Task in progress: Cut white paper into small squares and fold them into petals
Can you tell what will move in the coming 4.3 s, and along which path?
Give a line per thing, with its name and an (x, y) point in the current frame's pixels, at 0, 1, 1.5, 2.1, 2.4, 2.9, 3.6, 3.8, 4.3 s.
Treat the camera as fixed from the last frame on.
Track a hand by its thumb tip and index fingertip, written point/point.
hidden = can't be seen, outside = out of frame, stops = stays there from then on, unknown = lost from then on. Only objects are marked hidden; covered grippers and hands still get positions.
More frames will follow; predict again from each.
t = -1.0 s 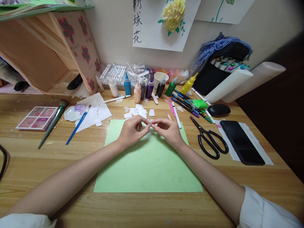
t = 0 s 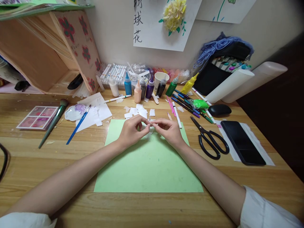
left hand: (149, 125)/(149, 126) (152, 127)/(150, 127) (149, 126)/(148, 128) (142, 119)/(142, 122) (149, 123)/(150, 125) (150, 123)/(151, 124) (151, 123)/(150, 125) stops
right hand: (152, 125)/(150, 124) (152, 125)/(151, 125) (154, 124)/(154, 124) (159, 119)/(159, 118) (154, 124)/(150, 121) stops

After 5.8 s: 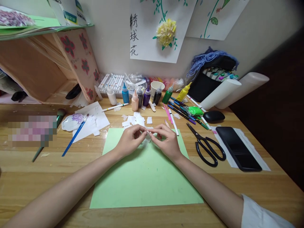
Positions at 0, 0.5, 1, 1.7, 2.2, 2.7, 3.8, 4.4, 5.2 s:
small white tissue paper square: (148, 133) (148, 132) (149, 133) (148, 133) (148, 133) (148, 133) (146, 136) (146, 140) (146, 140)
left hand: (148, 132)/(148, 133) (150, 133)/(149, 134) (149, 133)/(147, 135) (148, 134)/(146, 136) (148, 133)/(146, 135) (149, 133)/(147, 136) (141, 134)/(140, 136) (140, 125)/(140, 126) (139, 121)/(139, 123)
right hand: (151, 134)/(146, 130) (152, 134)/(146, 130) (151, 133)/(147, 133) (150, 134)/(147, 134) (149, 137)/(146, 133) (149, 135)/(148, 134) (151, 134)/(152, 133) (150, 133)/(151, 135) (152, 130)/(151, 128)

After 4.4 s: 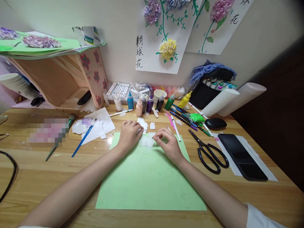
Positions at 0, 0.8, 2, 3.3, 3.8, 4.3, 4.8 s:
small white tissue paper square: (144, 126) (144, 129) (153, 136) (153, 136) (157, 134) (154, 136) (152, 136)
left hand: (144, 130)/(143, 131) (143, 126)/(143, 128) (152, 136)/(152, 139) (148, 137)/(147, 139) (145, 139)/(145, 140) (151, 138)/(151, 137) (151, 138)/(152, 138)
right hand: (154, 137)/(154, 140) (155, 135)/(154, 133) (155, 136)/(154, 136) (158, 133)/(157, 136) (163, 130)/(162, 134) (155, 135)/(155, 138) (154, 137)/(153, 138)

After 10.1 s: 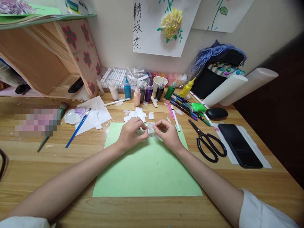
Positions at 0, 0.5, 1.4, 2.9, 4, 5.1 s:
right hand: (154, 127)/(154, 129) (156, 123)/(157, 126) (152, 126)/(153, 130) (151, 129)/(150, 129) (152, 129)/(146, 124) (151, 130)/(150, 130)

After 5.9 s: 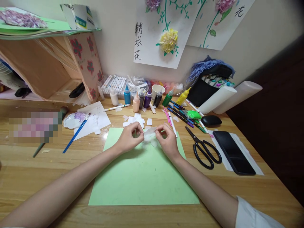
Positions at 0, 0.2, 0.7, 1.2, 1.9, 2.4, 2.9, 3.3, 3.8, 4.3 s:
small white tissue paper square: (150, 134) (150, 134) (147, 134) (147, 140) stops
small white tissue paper square: hidden hidden hidden (140, 126) (148, 131) (149, 131) (148, 131) (148, 132) (152, 131) (148, 132)
left hand: (142, 135)/(142, 135) (142, 135)/(142, 134) (138, 131)/(140, 128) (139, 127)/(139, 126) (146, 131)/(145, 131) (149, 134)/(148, 135) (149, 134)/(147, 136) (144, 129)/(143, 131) (140, 126)/(139, 128) (145, 128)/(144, 130)
right hand: (156, 131)/(156, 133) (157, 131)/(157, 132) (155, 134)/(156, 136) (153, 134)/(152, 134) (152, 135)/(151, 137) (152, 135)/(152, 139) (151, 137)/(152, 139) (154, 135)/(154, 138) (160, 132)/(161, 136) (152, 135)/(153, 138)

